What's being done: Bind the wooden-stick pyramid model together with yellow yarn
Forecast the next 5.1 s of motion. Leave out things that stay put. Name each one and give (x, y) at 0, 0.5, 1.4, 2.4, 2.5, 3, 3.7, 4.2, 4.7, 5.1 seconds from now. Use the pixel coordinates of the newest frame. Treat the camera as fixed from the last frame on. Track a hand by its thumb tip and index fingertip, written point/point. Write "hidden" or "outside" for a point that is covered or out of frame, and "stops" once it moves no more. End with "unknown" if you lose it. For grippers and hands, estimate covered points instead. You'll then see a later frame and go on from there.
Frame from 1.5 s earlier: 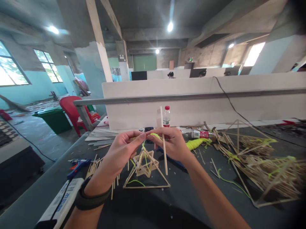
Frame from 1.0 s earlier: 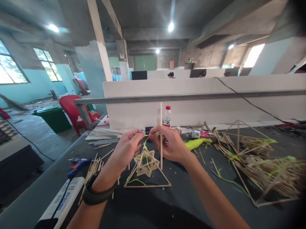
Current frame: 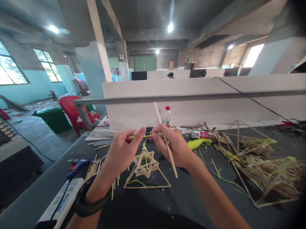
long wooden stick: (165, 140) (164, 142) (164, 143) (161, 143) (165, 140) (167, 137) (165, 137) (174, 131) (186, 131) (187, 128)
yellow yarn strand: (146, 137) (145, 130) (144, 137) (145, 140) (145, 139) (151, 131) (146, 130) (146, 131) (147, 132) (148, 133)
left hand: (142, 131)/(130, 145) (137, 129)/(139, 143) (140, 129)/(143, 142) (142, 128)/(141, 140) (142, 128)/(145, 137) (150, 134)/(152, 134) (141, 129)/(143, 130) (129, 132)/(134, 133) (127, 127)/(128, 137) (129, 128)/(128, 139)
right hand: (154, 138)/(155, 140) (151, 138)/(150, 137) (150, 140)/(151, 143) (154, 143)/(152, 145) (154, 138)/(154, 141) (150, 136)/(149, 130) (151, 133)/(150, 134) (162, 125)/(165, 136) (169, 120)/(173, 135) (173, 117)/(175, 132)

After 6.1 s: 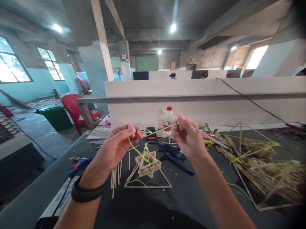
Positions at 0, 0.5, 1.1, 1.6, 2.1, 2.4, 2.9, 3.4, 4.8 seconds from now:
long wooden stick: (193, 128) (192, 128) (186, 135) (182, 135) (177, 138) (179, 139) (172, 140) (169, 142) (173, 140)
left hand: (134, 129)/(134, 139) (144, 134)/(135, 144) (158, 147)/(162, 149) (148, 133)/(152, 137) (154, 134)/(157, 135) (151, 131)/(153, 135) (149, 131)/(150, 133) (152, 137)/(153, 137) (152, 136)/(150, 150)
right hand: (179, 115)/(180, 130) (180, 115)/(171, 126) (169, 120)/(165, 130) (164, 123)/(162, 134) (159, 130)/(160, 139) (160, 130)/(161, 140) (152, 137)/(156, 139) (153, 141)/(147, 133) (157, 143)/(151, 130)

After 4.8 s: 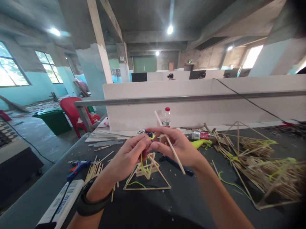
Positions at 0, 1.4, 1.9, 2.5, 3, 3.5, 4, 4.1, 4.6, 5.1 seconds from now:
long wooden stick: (169, 142) (168, 147) (168, 144) (166, 142) (164, 143) (158, 146) (166, 140) (164, 140) (170, 140) (165, 146)
left hand: (149, 138)/(147, 152) (154, 140)/(152, 154) (146, 130)/(150, 137) (148, 136)/(142, 148) (150, 138)/(144, 148) (149, 140)/(148, 147) (150, 141)/(151, 137) (151, 141)/(150, 138) (141, 137)/(144, 144) (148, 134)/(153, 146)
right hand: (154, 145)/(148, 132) (157, 145)/(159, 148) (158, 143)/(160, 147) (154, 144)/(150, 144) (151, 141)/(152, 143) (148, 142)/(154, 147) (152, 132)/(152, 145) (152, 133)/(153, 144) (158, 133)/(161, 139) (154, 142)/(155, 145)

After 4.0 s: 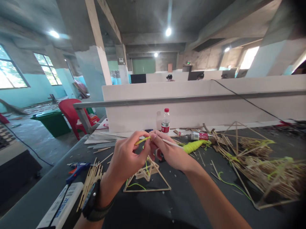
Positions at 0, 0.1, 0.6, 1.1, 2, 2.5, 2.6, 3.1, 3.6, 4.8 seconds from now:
long wooden stick: (165, 141) (163, 141) (169, 141) (164, 147) (159, 151) (163, 146) (162, 147) (161, 145) (159, 145) (165, 139)
yellow yarn strand: (145, 139) (145, 139) (147, 140) (149, 145) (144, 146) (148, 143) (147, 144) (146, 143) (145, 138) (148, 136)
left hand: (150, 143)/(150, 138) (150, 142)/(150, 139) (140, 138)/(143, 145) (147, 135)/(153, 147) (145, 133)/(147, 144) (143, 142)/(145, 148) (143, 143)/(144, 146) (141, 144)/(143, 150) (148, 139)/(149, 149) (149, 140)/(152, 134)
right hand: (152, 134)/(152, 146) (152, 134)/(152, 145) (158, 134)/(160, 140) (153, 143)/(155, 146) (151, 148)/(151, 151) (152, 140)/(154, 144) (151, 140)/(153, 144) (150, 140)/(151, 143) (148, 138)/(149, 141) (151, 129)/(153, 137)

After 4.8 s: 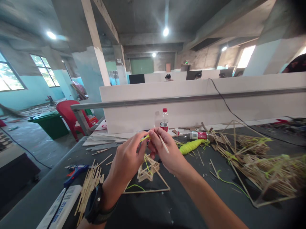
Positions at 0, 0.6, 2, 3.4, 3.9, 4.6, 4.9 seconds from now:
long wooden stick: (162, 140) (164, 137) (163, 139) (154, 144) (154, 143) (157, 147) (161, 143)
yellow yarn strand: (145, 137) (145, 136) (144, 136) (142, 146) (142, 144) (143, 139) (144, 139)
left hand: (146, 142)/(149, 135) (145, 140)/(144, 140) (138, 132)/(142, 137) (143, 140)/(143, 151) (145, 140)/(146, 151) (144, 142)/(146, 144) (144, 144)/(146, 140)
right hand: (148, 130)/(150, 138) (152, 128)/(152, 135) (154, 135)/(155, 138) (145, 142)/(146, 144) (144, 139)/(146, 142) (147, 138)/(148, 140) (150, 134)/(151, 140)

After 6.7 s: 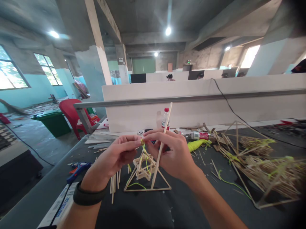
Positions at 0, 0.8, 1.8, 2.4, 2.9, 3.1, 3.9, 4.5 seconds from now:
long wooden stick: (162, 145) (163, 144) (167, 149) (167, 146) (165, 148) (167, 145) (174, 140) (172, 144)
yellow yarn strand: (142, 141) (144, 137) (147, 141) (144, 141) (143, 144) (144, 143) (148, 131) (144, 134)
left hand: (142, 142)/(141, 145) (143, 136)/(144, 141) (146, 136)/(147, 143) (142, 136)/(137, 148) (140, 137)/(120, 146) (139, 139)/(120, 146) (148, 136)/(149, 137) (140, 131)/(140, 134)
right hand: (151, 145)/(143, 144) (150, 140)/(149, 139) (148, 144)/(141, 139) (152, 144)/(150, 145) (153, 149)/(152, 150) (155, 146)/(155, 148) (153, 135)/(155, 137) (149, 139)/(156, 148)

